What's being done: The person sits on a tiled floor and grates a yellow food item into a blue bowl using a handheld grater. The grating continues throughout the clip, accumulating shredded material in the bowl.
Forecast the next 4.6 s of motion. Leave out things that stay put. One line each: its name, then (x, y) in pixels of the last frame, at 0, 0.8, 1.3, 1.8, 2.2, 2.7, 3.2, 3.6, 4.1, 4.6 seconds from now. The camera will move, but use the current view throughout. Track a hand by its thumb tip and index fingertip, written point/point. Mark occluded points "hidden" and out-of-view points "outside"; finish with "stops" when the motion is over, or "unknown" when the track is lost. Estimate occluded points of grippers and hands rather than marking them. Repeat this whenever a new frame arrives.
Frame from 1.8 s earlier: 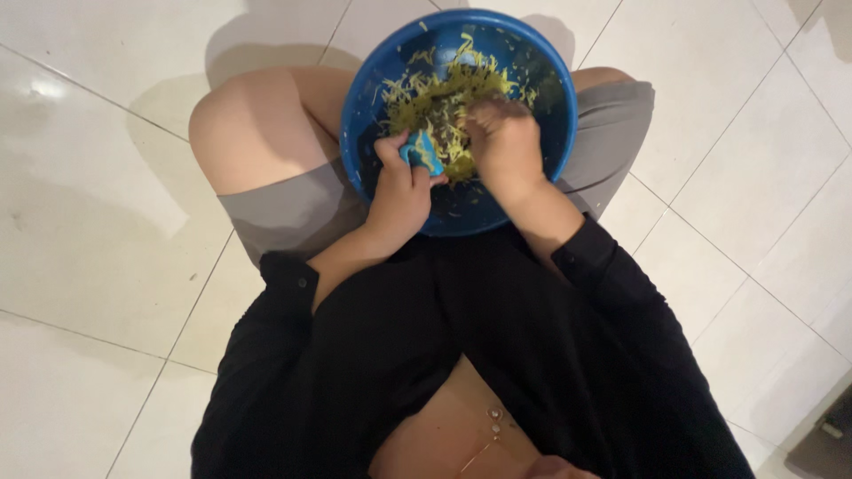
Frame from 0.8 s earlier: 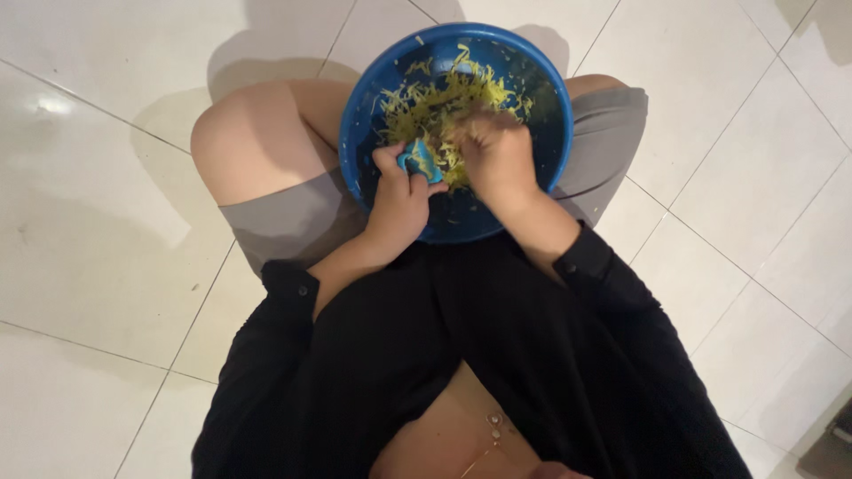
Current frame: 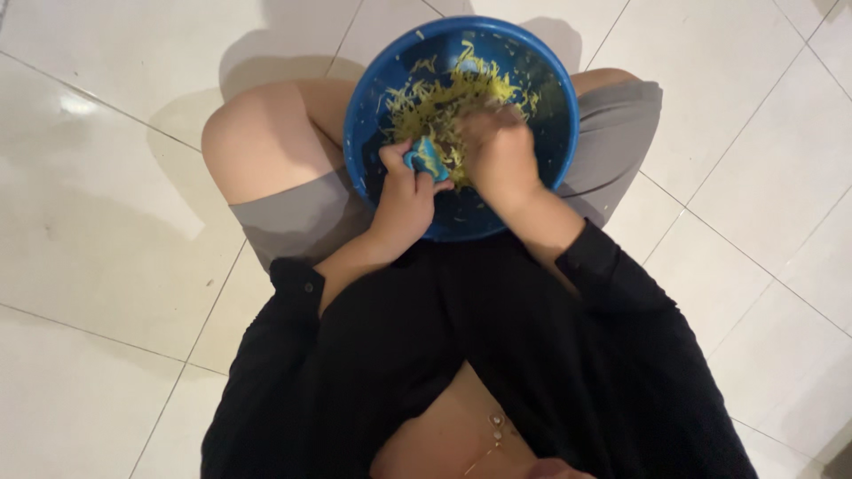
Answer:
yellow food piece: hidden hidden hidden (454, 144) (476, 127) (470, 133) (479, 128) (470, 135) stops
right hand: (470, 137)/(456, 130) (456, 147)/(447, 140) (476, 135)/(460, 130) (463, 161)/(459, 133) (479, 133)/(474, 119) (472, 136)/(473, 122) (475, 133)/(482, 114) (470, 129)/(471, 123) (461, 140)/(480, 126) (465, 144)/(477, 132)

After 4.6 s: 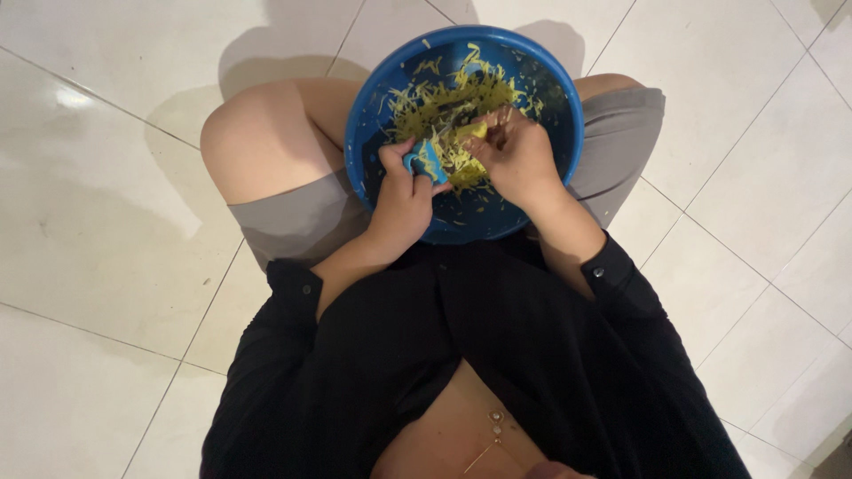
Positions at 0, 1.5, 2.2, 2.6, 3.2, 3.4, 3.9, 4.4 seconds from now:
yellow food piece: (473, 130) (469, 125) (459, 140) (465, 126) (465, 129) (452, 140) (457, 134) (462, 128)
right hand: (466, 140)/(477, 128) (470, 140)/(471, 139) (459, 143)/(465, 136) (469, 143)/(461, 137) (473, 147)/(466, 139) (461, 141)/(464, 124) (468, 142)/(469, 143) (473, 147)/(468, 142)

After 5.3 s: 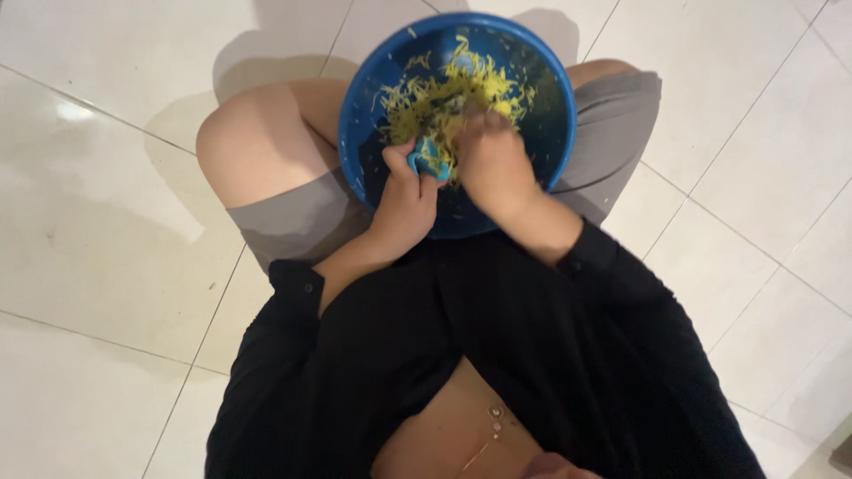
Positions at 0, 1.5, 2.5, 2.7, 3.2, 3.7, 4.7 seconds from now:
right hand: (468, 145)/(466, 138) (476, 145)/(474, 140) (469, 157)/(474, 141) (471, 150)/(478, 135) (464, 142)/(482, 130) (460, 138)/(467, 139) (468, 129)/(476, 129)

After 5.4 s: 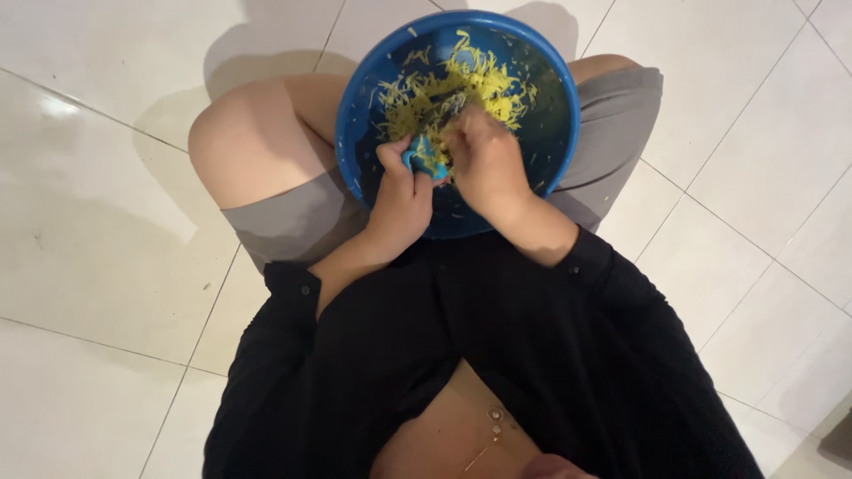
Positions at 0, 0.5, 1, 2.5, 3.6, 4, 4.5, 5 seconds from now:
right hand: (454, 134)/(460, 133) (463, 125)/(467, 126) (464, 120)/(471, 121) (466, 118)/(466, 118) (467, 130)/(467, 121) (467, 126)/(469, 127) (476, 124)/(476, 117) (485, 119)/(481, 112)

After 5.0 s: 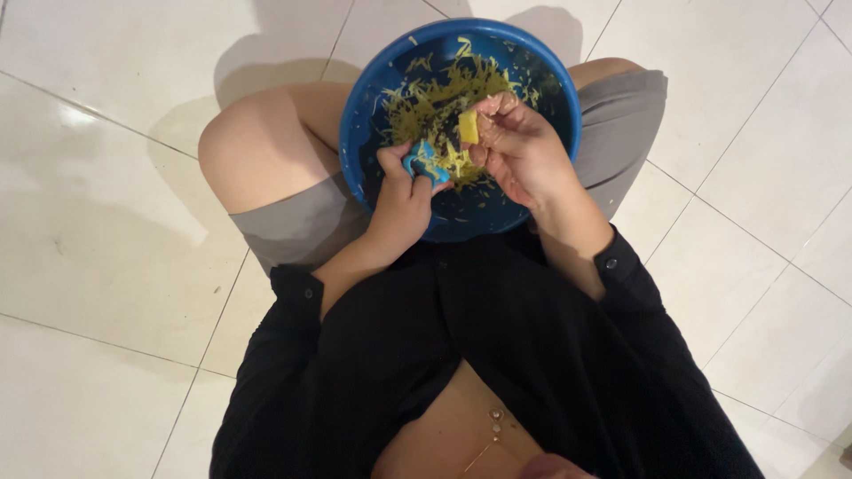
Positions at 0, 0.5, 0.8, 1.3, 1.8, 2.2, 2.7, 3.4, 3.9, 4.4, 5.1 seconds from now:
right hand: (481, 120)/(477, 113) (471, 131)/(477, 120) (470, 143)/(476, 129) (459, 138)/(482, 130) (452, 133)/(474, 132) (445, 144)/(465, 139) (452, 131)/(471, 130) (444, 144)/(465, 141) (446, 147)/(466, 145) (452, 132)/(467, 128) (440, 151)/(449, 149)

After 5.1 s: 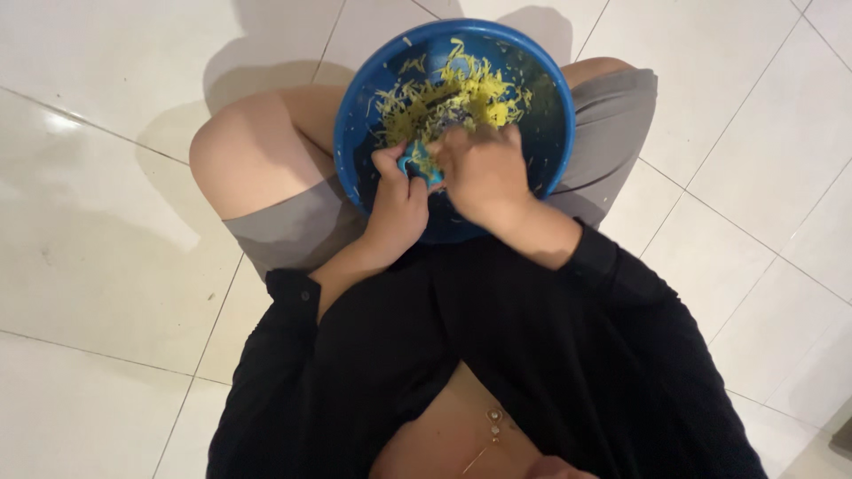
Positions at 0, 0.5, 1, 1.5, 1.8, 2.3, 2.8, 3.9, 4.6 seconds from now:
right hand: (439, 146)/(448, 144) (447, 138)/(448, 135) (447, 127)/(468, 132) (444, 142)/(459, 142) (446, 145)/(456, 143) (445, 140)/(450, 141) (454, 124)/(471, 125) (452, 135)/(466, 131) (455, 137)/(468, 133)

